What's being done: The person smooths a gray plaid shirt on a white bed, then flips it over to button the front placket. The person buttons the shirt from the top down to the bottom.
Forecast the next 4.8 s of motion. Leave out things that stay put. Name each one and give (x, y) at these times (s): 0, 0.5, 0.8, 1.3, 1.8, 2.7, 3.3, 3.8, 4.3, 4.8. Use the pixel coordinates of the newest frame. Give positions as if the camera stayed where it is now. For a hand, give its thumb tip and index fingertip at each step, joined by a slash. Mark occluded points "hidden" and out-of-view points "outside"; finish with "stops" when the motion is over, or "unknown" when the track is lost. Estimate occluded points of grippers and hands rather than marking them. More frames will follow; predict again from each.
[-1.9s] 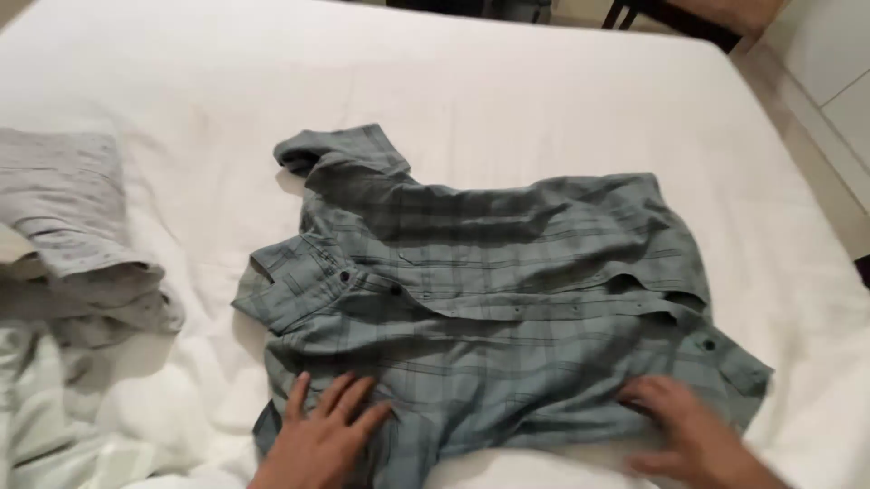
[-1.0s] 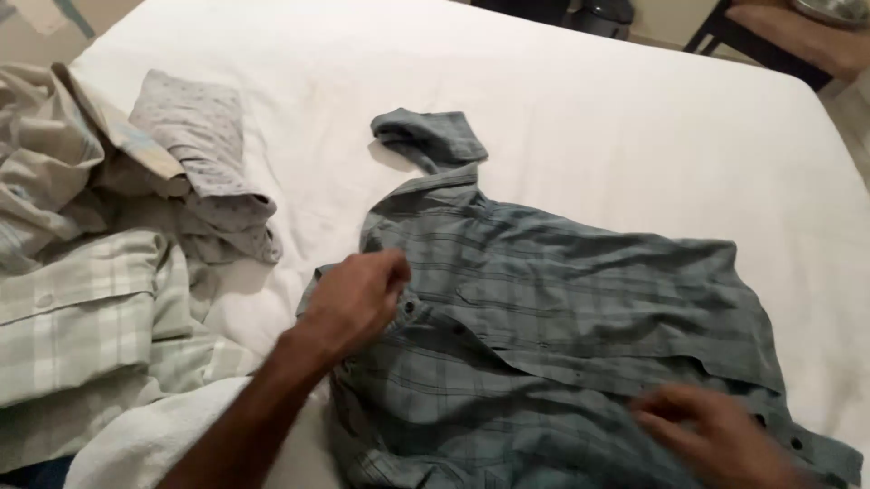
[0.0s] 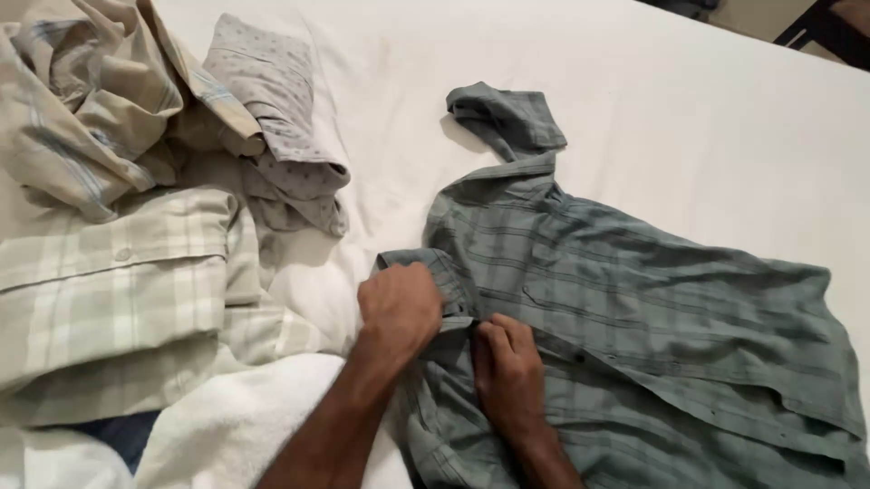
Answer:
gray-green plaid shirt: (618, 356) (618, 364) (615, 354) (612, 332) stops
left hand: (434, 287)/(420, 297) (449, 296)/(462, 279) (464, 271)/(456, 262) (477, 273)/(473, 273) (485, 274)/(484, 274) (473, 294)/(477, 293) (480, 299)/(481, 290) (486, 294)/(481, 288) (481, 287)/(484, 276) (484, 294)/(483, 277)
right hand: (479, 339)/(483, 326) (481, 340)/(482, 331) (476, 328)/(486, 311) (473, 313)/(482, 298) (470, 315)/(475, 315) (483, 306)/(487, 306) (484, 307)/(498, 298) (484, 302)/(487, 298) (492, 297)/(495, 287) (486, 303)/(486, 287)

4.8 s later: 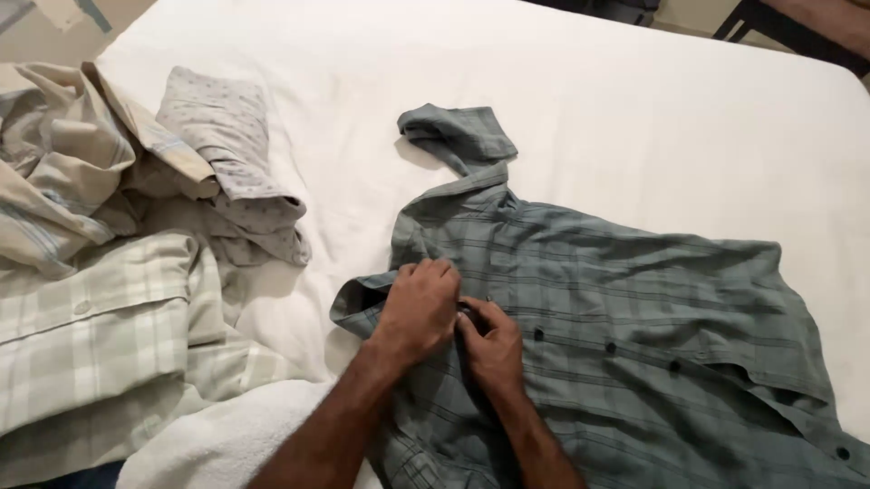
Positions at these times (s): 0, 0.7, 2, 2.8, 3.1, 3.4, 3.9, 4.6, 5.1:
left hand: (453, 307)/(450, 291) (416, 313)/(414, 311) (456, 317)/(457, 306) (469, 309)/(479, 284) (470, 288)/(470, 278) (462, 291)/(450, 294) (473, 324)/(472, 304) (463, 298)/(458, 294) (476, 310)/(478, 306)
right hand: (458, 315)/(457, 299) (466, 339)/(472, 308) (483, 347)/(484, 333) (481, 340)/(485, 323) (474, 337)/(480, 324) (474, 334)/(477, 326) (485, 345)/(489, 336) (475, 359)/(478, 344) (491, 325)/(492, 313)

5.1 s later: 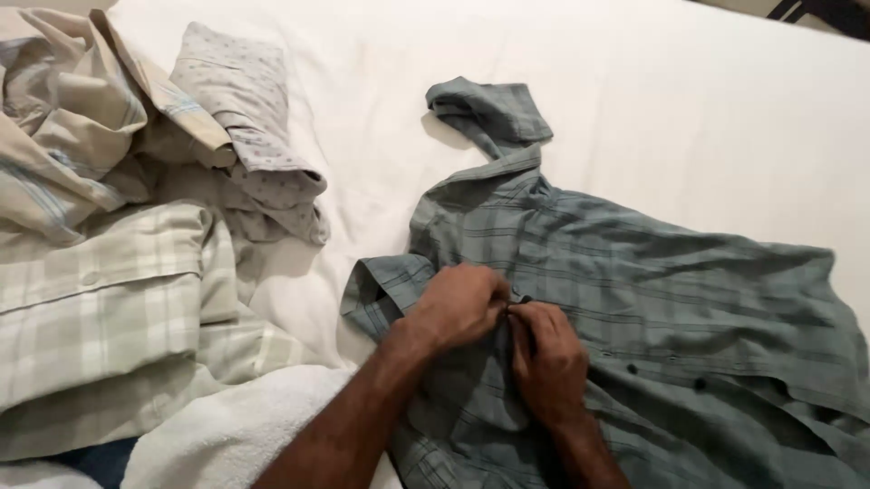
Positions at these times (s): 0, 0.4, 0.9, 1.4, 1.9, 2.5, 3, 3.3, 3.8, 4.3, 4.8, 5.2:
right hand: (515, 322)/(518, 310) (508, 330)/(515, 317) (509, 321)/(513, 313) (513, 324)/(518, 316) (513, 326)/(520, 322) (509, 331)/(517, 317) (505, 333)/(514, 327) (507, 333)/(518, 331) (510, 327)/(516, 302) (512, 323)/(517, 314) (513, 322)/(520, 321) (510, 324)/(516, 315)

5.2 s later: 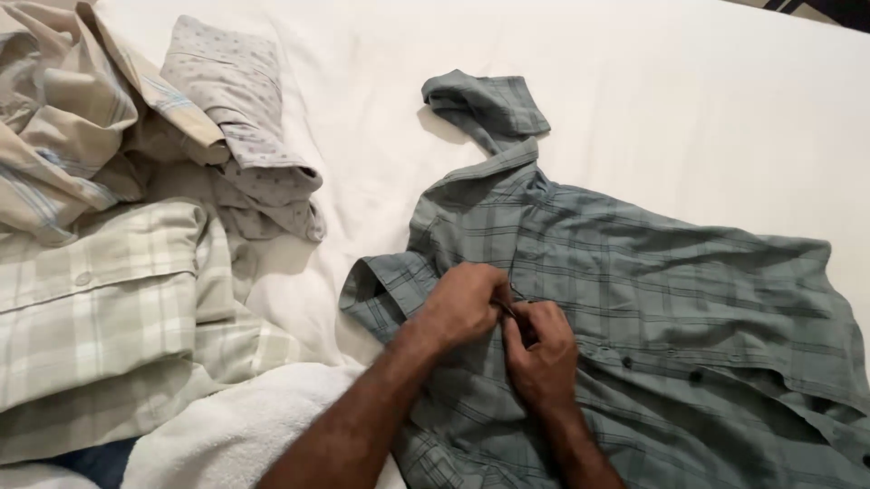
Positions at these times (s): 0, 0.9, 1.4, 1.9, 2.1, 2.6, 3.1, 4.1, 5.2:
gray-green plaid shirt: (602, 336) (601, 338) (600, 338) (601, 337) (602, 337) (602, 338) (601, 333) (610, 352) (596, 355)
left hand: (497, 304)/(502, 300) (504, 313)/(497, 308) (509, 312)/(500, 310) (510, 312)/(503, 308) (510, 313)/(498, 312) (508, 313)/(502, 308) (504, 309)/(499, 303) (492, 326)/(495, 328) (498, 355)/(480, 336)
right hand: (508, 319)/(514, 310) (513, 323)/(516, 313) (511, 321)/(514, 316) (513, 316)/(518, 315) (514, 316)/(518, 316) (510, 317)/(523, 321) (508, 321)/(515, 313) (777, 448)/(768, 430) outside

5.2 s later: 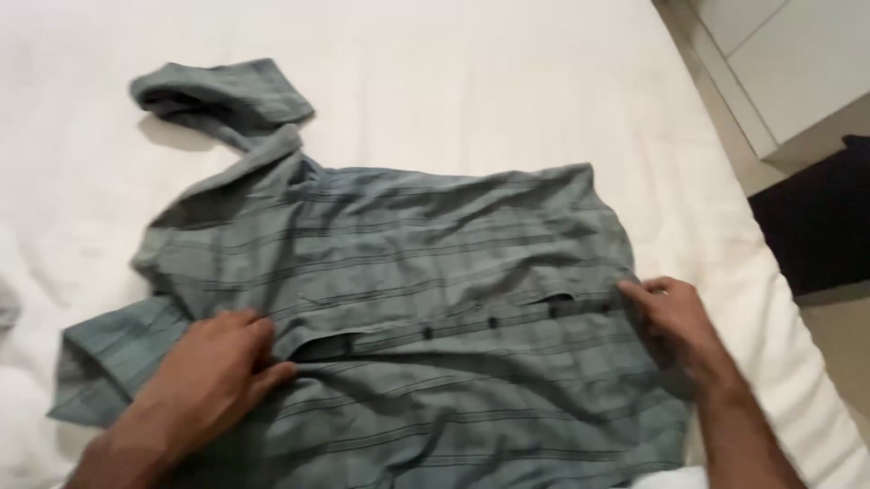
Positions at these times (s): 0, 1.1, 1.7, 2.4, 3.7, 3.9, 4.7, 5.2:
gray-green plaid shirt: (408, 329) (425, 320) (419, 318) (429, 307) (440, 302) stops
left hand: (289, 374)/(263, 362) (291, 360)/(302, 329) (313, 354)/(319, 334) (349, 336)/(350, 318) (353, 335)/(351, 332) (352, 328)/(352, 327) (355, 326)/(354, 326) (363, 339)/(352, 322)
right hand: (626, 286)/(637, 302) (673, 262)/(680, 268) (411, 383)/(398, 353) (375, 347)/(370, 328) (365, 352)/(369, 338) (367, 350)/(372, 337) (370, 342)/(376, 335) (371, 336)/(382, 324)

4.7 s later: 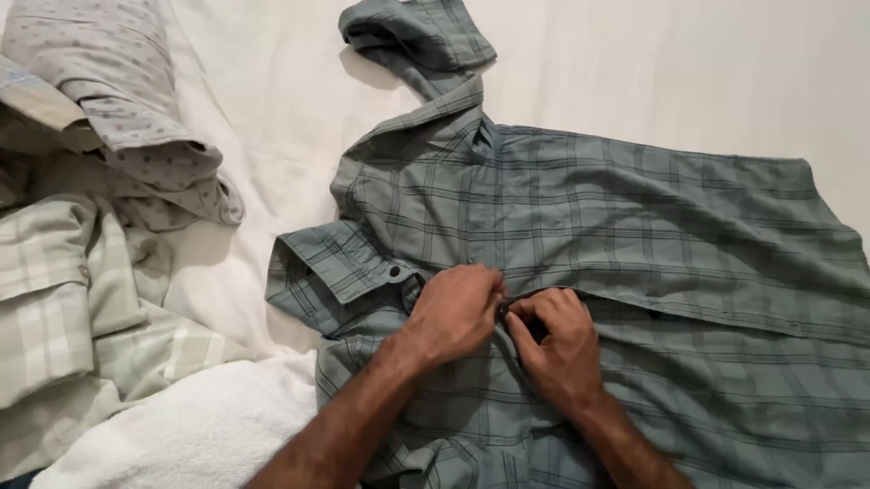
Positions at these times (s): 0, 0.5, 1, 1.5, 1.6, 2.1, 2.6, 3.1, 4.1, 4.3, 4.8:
gray-green plaid shirt: (598, 293) (599, 288) (606, 290) (604, 289) (604, 289) (607, 292) (600, 292) (596, 298) (583, 283) (585, 290) (591, 307)
left hand: (498, 297)/(495, 295) (505, 313)/(498, 293) (510, 298)/(508, 290) (507, 299)/(502, 288) (507, 299)/(502, 289) (510, 300)/(503, 297) (504, 320)/(514, 296) (540, 325)/(536, 294) (554, 310)/(544, 294) (555, 316)/(556, 293) (562, 310)/(556, 304)
right hand: (510, 317)/(518, 312) (514, 312)/(529, 302) (520, 305)/(525, 292) (521, 303)/(527, 296) (522, 304)/(528, 296) (521, 310)/(529, 300) (527, 312)/(532, 292) (575, 347)/(570, 328) (592, 315)/(599, 295) (587, 313)/(586, 294) (591, 328)/(589, 316)

